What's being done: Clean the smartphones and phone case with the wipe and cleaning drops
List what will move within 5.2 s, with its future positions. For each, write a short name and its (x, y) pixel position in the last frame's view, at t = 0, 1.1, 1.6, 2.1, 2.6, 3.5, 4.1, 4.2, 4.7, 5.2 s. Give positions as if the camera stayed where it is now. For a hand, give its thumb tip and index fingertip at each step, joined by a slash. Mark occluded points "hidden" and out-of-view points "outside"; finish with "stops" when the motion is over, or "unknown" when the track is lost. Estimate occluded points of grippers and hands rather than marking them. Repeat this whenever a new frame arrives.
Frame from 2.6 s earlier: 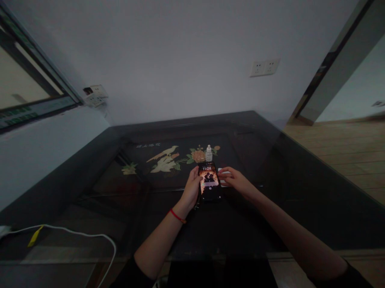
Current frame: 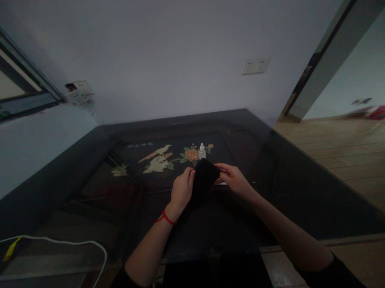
smartphone with picture lock screen: (202, 181) (200, 182) (201, 183) (200, 186) (201, 189) (201, 197) (200, 197) (199, 196) (204, 184) (204, 185)
black phone case: (202, 182) (200, 184) (201, 185) (200, 187) (201, 191) (201, 199) (201, 198) (200, 197) (206, 187) (207, 189)
left hand: (193, 171)/(195, 175) (192, 170)/(191, 179) (194, 173)/(191, 180) (192, 172)/(188, 182) (196, 174)/(191, 184) (201, 182)/(197, 189) (201, 179)/(200, 182) (200, 179)/(200, 181) (214, 201)/(209, 172) (211, 201)/(208, 172)
right hand: (218, 177)/(208, 168) (218, 177)/(209, 170) (219, 183)/(210, 176) (220, 181)/(209, 175) (220, 182)/(207, 175) (221, 186)/(210, 183) (218, 186)/(206, 176) (218, 185)/(206, 177) (218, 176)/(211, 170) (218, 180)/(212, 172)

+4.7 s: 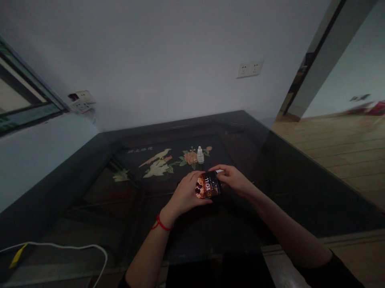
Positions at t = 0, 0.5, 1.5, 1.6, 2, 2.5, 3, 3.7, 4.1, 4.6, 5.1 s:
smartphone with picture lock screen: (201, 186) (201, 187) (175, 189) (175, 191) (177, 190) (180, 193) (180, 192) (175, 188) stops
black phone case: (203, 190) (204, 191) (213, 190) (212, 191) (204, 189) stops
left hand: (211, 203)/(206, 175) (209, 203)/(206, 175) (182, 165)/(181, 169) (185, 168)/(181, 169) (186, 175)/(174, 171) (186, 177)/(173, 172) (187, 177)/(173, 173) (180, 169)/(174, 160) (192, 169)/(187, 158) (203, 158)/(200, 156) (204, 157)/(200, 156)
right hand: (215, 178)/(208, 173) (215, 182)/(209, 174) (210, 164)/(208, 165) (206, 165)/(204, 166) (196, 169)/(193, 168) (195, 163)/(192, 162) (198, 149)/(198, 147) stops

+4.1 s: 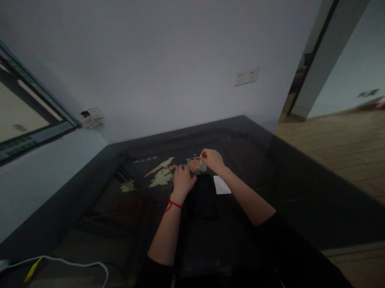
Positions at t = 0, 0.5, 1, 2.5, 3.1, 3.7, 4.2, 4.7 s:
small white dropper bottle cap: (201, 157) (201, 158) (201, 156) (222, 167) (202, 151) (200, 157) stops
left hand: (195, 177)/(190, 166) (205, 165)/(203, 164) (206, 164)/(203, 163) (206, 165)/(202, 162) (206, 165)/(202, 161) (206, 165)/(202, 162) (206, 166)/(203, 162) (193, 173)/(190, 172)
right hand: (200, 158)/(201, 157) (201, 157)/(201, 157) (201, 157)/(201, 157) (223, 162)/(222, 162) (203, 148)/(201, 148) (201, 158)/(199, 157) (204, 159)/(203, 153) (223, 183)/(228, 179)

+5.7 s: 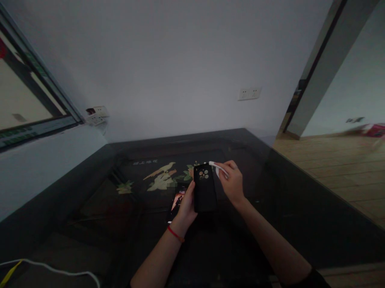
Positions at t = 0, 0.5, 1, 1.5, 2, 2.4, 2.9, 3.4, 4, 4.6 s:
black phone case: (205, 187) (210, 196) (210, 195) (202, 187) (201, 187) (209, 192) (206, 190) (205, 190) (204, 189) (195, 181)
white folded wipe: (218, 168) (207, 172) (209, 171) (201, 181) (207, 174) (209, 170) (211, 169) (203, 186) (199, 181) (195, 203)
left hand: (196, 182)/(201, 179) (202, 185)/(213, 184) (203, 185)/(214, 186) (194, 182)/(204, 181) (194, 183)/(201, 178) (201, 185)/(206, 180) (201, 185)/(197, 175) unknown
right hand: (222, 169)/(215, 164) (207, 177)/(202, 171) (208, 177)/(203, 170) (202, 189)/(195, 185) (208, 182)/(204, 176) (214, 175)/(207, 168) (213, 176)/(209, 170) (205, 185)/(202, 185) (202, 186)/(196, 182) (198, 205)/(190, 207)

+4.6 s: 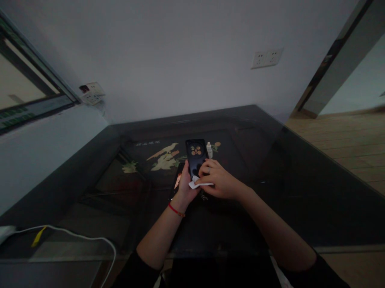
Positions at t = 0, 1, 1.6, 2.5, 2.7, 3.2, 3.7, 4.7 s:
black phone case: (197, 162) (202, 166) (198, 164) (203, 168) (198, 165) (191, 163) (209, 170) (210, 171)
white folded wipe: (197, 183) (209, 166) (208, 164) (205, 176) (207, 180) (202, 174) (219, 153) (213, 158)
left hand: (189, 161)/(203, 159) (194, 161)/(207, 161) (189, 161)/(202, 159) (193, 166)/(205, 164) (189, 164)/(200, 160) (183, 162)/(195, 157) (197, 165)/(211, 161) (201, 166)/(210, 162)
right hand: (201, 185)/(192, 187) (212, 169)/(208, 167) (211, 166)/(205, 165) (214, 178)/(200, 179) (215, 179)/(200, 182) (209, 179)/(198, 175) (222, 157)/(214, 148) (215, 162)/(207, 154)

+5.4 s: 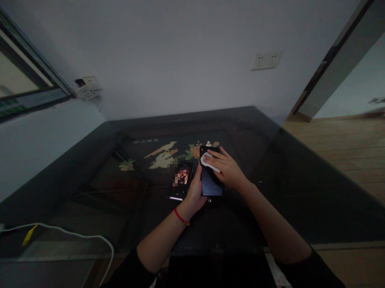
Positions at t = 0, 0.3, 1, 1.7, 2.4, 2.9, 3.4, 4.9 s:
black phone case: (211, 172) (212, 173) (207, 169) (211, 171) (208, 168) (206, 168) (202, 169) (208, 171)
white folded wipe: (209, 162) (210, 158) (213, 158) (213, 157) (223, 150) (210, 160) (224, 153) (233, 148)
left hand: (201, 165)/(210, 162) (203, 166)/(211, 163) (199, 164)/(202, 157) (202, 165)/(211, 163) (198, 162)/(211, 160) (199, 162)/(206, 158) (195, 160)/(209, 164) (211, 173)/(210, 159)
right hand: (214, 166)/(202, 160) (216, 162)/(205, 155) (217, 161)/(206, 155) (218, 160)/(208, 153) (226, 156)/(216, 149) (216, 165)/(205, 159) (223, 151)/(222, 148) (231, 151)/(234, 144)

